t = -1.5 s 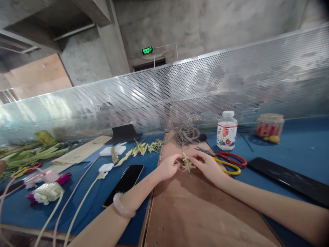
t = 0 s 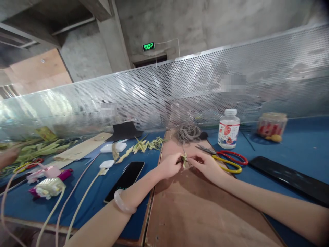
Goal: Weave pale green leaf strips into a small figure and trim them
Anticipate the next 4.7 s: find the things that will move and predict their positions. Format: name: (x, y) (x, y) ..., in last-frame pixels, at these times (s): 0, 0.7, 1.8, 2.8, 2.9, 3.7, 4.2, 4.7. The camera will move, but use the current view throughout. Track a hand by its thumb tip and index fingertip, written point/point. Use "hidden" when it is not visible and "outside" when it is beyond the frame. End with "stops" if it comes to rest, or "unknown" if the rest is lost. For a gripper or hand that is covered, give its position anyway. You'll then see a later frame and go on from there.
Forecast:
left hand: (182, 163)/(186, 164) (183, 165)/(187, 164) (189, 163)/(191, 160) (188, 165)/(189, 163) (189, 165)/(189, 163) (188, 161)/(190, 162) (189, 163)/(190, 162) (190, 163)/(189, 165)

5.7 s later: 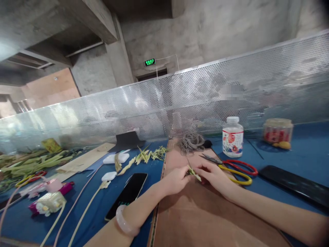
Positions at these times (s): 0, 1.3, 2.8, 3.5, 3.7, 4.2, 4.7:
small woven pale green leaf figure: (194, 174) (195, 176) (196, 179) stops
left hand: (195, 175)/(195, 175) (200, 180)/(197, 177) (201, 185)/(198, 179) (200, 187)/(195, 179) stops

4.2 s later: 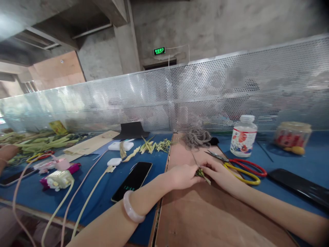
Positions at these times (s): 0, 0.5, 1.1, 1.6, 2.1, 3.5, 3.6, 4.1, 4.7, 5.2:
left hand: (208, 181)/(199, 172) (208, 181)/(198, 172) (207, 182)/(199, 172) (208, 184)/(201, 172) (205, 182)/(200, 173) (208, 180)/(203, 170) (209, 179)/(203, 169) (211, 184)/(204, 171) (211, 188)/(201, 173) (211, 190)/(199, 176)
right hand: (199, 167)/(200, 171) (200, 167)/(200, 171) (200, 167)/(200, 171) (200, 169)/(199, 172) (200, 168)/(200, 173) (201, 166)/(199, 168) (201, 167)/(199, 169) (200, 170)/(197, 171) (199, 172)/(198, 176) (200, 174)/(197, 176)

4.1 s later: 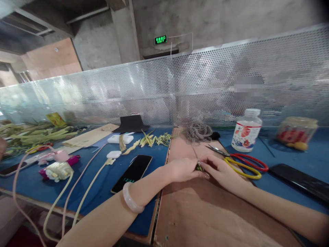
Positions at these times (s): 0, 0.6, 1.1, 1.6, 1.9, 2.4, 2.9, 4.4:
left hand: (211, 177)/(204, 165) (212, 182)/(201, 167) (211, 184)/(199, 169) (210, 185)/(198, 170) (211, 185)/(198, 171) (208, 180)/(197, 169) (210, 183)/(198, 169) (208, 175)/(197, 164)
right hand: (201, 163)/(197, 165) (200, 166)/(198, 169) (200, 168)/(197, 170) (199, 169)/(198, 171) (199, 170)/(199, 172) (200, 169)/(199, 173) (200, 169)/(200, 173) (204, 158)/(206, 166)

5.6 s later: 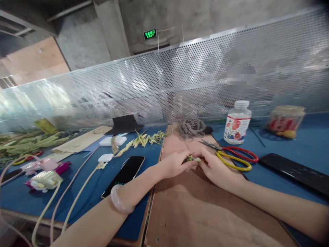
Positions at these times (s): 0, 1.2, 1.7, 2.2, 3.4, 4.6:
small woven pale green leaf figure: (191, 158) (192, 150) (192, 151) (191, 159) (194, 161) (193, 158)
left hand: (198, 163)/(196, 160) (195, 151)/(198, 153) (192, 147)/(194, 153) (192, 151)/(192, 159) (195, 154)/(190, 162) (195, 157)/(192, 160)
right hand: (198, 160)/(193, 160) (199, 156)/(190, 154) (202, 159)/(191, 150) (199, 155)/(191, 145) (198, 155)/(196, 159) (197, 159)/(194, 159)

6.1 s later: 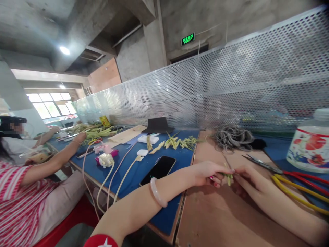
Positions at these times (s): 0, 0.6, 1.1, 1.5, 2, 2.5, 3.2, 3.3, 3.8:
small woven pale green leaf figure: (228, 178) (229, 177) (229, 177) (229, 176) (229, 175) (222, 162) (221, 163) (225, 164) (224, 154)
left hand: (239, 175)/(226, 175) (240, 173)/(231, 176) (239, 172)/(231, 176) (237, 171)/(230, 176) (238, 171)/(231, 175) (228, 159)/(223, 163) (227, 155)/(225, 162) (229, 157)/(229, 162) (223, 149)/(228, 154)

